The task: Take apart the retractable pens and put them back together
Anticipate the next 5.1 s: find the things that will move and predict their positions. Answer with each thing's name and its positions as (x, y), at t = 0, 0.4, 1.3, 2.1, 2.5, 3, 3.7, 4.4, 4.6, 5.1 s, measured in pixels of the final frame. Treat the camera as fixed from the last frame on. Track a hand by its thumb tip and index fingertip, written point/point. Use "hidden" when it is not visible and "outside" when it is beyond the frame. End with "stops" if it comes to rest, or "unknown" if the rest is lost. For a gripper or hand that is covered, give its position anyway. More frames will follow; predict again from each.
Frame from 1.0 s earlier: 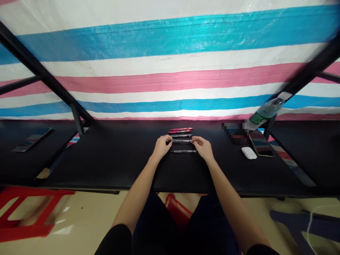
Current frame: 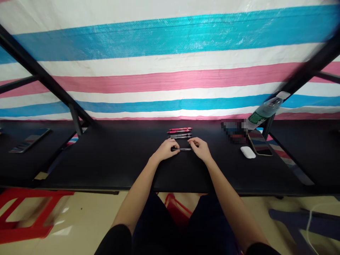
clear pen with dark grip: (183, 149) (183, 143) (184, 140) (185, 141) (184, 141) (183, 141) (173, 138) (173, 140) (173, 140) (168, 139)
left hand: (180, 150)/(179, 150) (178, 143)/(178, 144) (178, 143)/(177, 142) (178, 143)/(177, 145) (178, 142)/(178, 144) (177, 141)/(176, 145) (170, 137)/(171, 139) (171, 138)/(172, 140) (171, 138)/(171, 140) (168, 137)/(169, 138)
right hand: (191, 142)/(188, 142) (188, 142)/(187, 142) (194, 137)/(191, 139) (194, 138)/(191, 139) (194, 138)/(191, 139) (194, 138)/(191, 139) (201, 137)/(199, 135) (199, 138)/(197, 136) stops

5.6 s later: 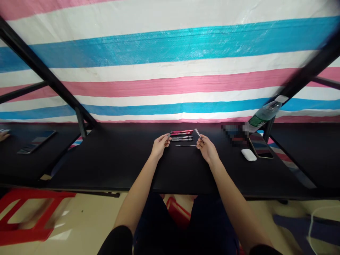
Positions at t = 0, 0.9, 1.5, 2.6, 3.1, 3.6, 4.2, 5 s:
thin pen ink refill: (185, 146) (185, 146) (185, 146) (185, 146) (185, 146) (185, 146) (191, 137) (187, 139)
left hand: (169, 136)/(170, 134) (170, 140)/(173, 136) (172, 139)/(172, 137) (174, 139)/(173, 138) (174, 139)/(173, 138) (174, 139)/(173, 138) (169, 133)/(171, 139) (175, 140)/(174, 139)
right hand: (202, 139)/(200, 136) (200, 138)/(198, 134) (200, 138)/(198, 134) (198, 140)/(199, 138) (201, 144)/(200, 144) (192, 146)/(191, 145) (195, 141)/(194, 142) (199, 138)/(197, 138)

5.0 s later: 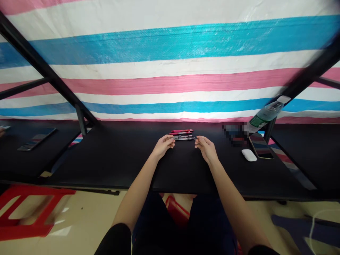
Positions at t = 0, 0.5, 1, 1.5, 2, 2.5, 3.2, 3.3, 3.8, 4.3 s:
clear pen with dark grip: (174, 138) (173, 138) (175, 139) (176, 140) (171, 135) (175, 136) (176, 138) (177, 138) (177, 138) (185, 139)
thin pen ink refill: (187, 138) (187, 138) (185, 139) (185, 139) (176, 126) (184, 133) hidden hidden hidden hidden
right hand: (199, 138)/(197, 138) (200, 137)/(198, 138) (198, 138)/(196, 139) (193, 141)/(191, 136) (199, 144)/(199, 143) (199, 137)/(196, 138) stops

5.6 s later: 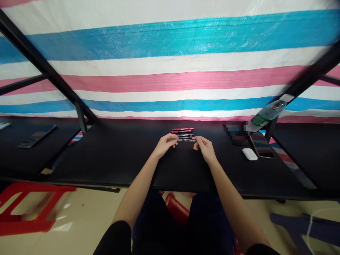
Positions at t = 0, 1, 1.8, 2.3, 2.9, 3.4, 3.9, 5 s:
clear pen with dark grip: (185, 140) (186, 140) (187, 140) (188, 141) (192, 139) (205, 141) (203, 142) (192, 137)
left hand: (179, 141)/(178, 138) (179, 140)/(177, 140) (181, 141)/(179, 144) (181, 142)/(180, 145) (181, 142)/(180, 144) (176, 137)/(177, 141) (173, 136)/(174, 140) (180, 136)/(180, 140)
right hand: (196, 137)/(192, 139) (199, 136)/(194, 138) (199, 136)/(195, 137) (199, 136)/(195, 138) (200, 136)/(196, 136) (227, 134)/(219, 143) (222, 133)/(218, 144) (206, 124)/(204, 132)

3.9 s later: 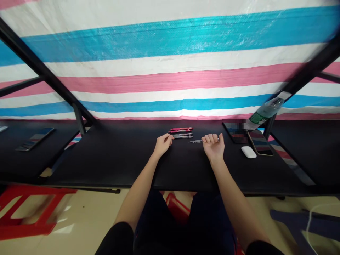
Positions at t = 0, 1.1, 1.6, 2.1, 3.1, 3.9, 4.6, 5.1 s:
clear pen with dark grip: (202, 141) (191, 137) (185, 136) (184, 140) (181, 137) (181, 137) (181, 139) (182, 142)
left hand: (172, 136)/(174, 140) (179, 135)/(179, 139) (182, 139)/(182, 139) (178, 141)/(178, 139) (171, 137)/(172, 135) (173, 139)/(175, 137) (179, 138)/(181, 140) (179, 139)/(180, 142)
right hand: (220, 132)/(217, 143) (204, 123)/(203, 131) (194, 129)/(191, 132) (193, 134)/(191, 134) (191, 137)/(190, 132) (189, 137)/(188, 137) (183, 139)/(183, 143) (181, 144)/(181, 144)

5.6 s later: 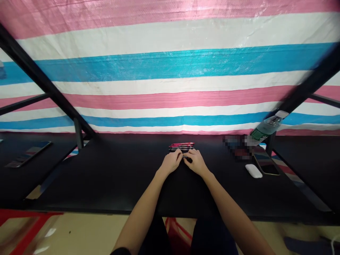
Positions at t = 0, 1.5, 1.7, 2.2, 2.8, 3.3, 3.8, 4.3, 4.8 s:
left hand: (182, 155)/(182, 157) (183, 157)/(182, 157) (181, 154)/(181, 158) (182, 157)/(182, 157) (175, 153)/(177, 153) (178, 156)/(180, 155) (173, 153)/(175, 152) (175, 152)/(176, 152) (176, 148)/(177, 152)
right hand: (185, 158)/(182, 157) (185, 157)/(182, 157) (185, 157)/(182, 157) (186, 157)/(182, 157) (194, 154)/(191, 154) (186, 158)/(185, 157) (193, 155)/(192, 156) (190, 156)/(188, 156) (199, 148)/(194, 146)

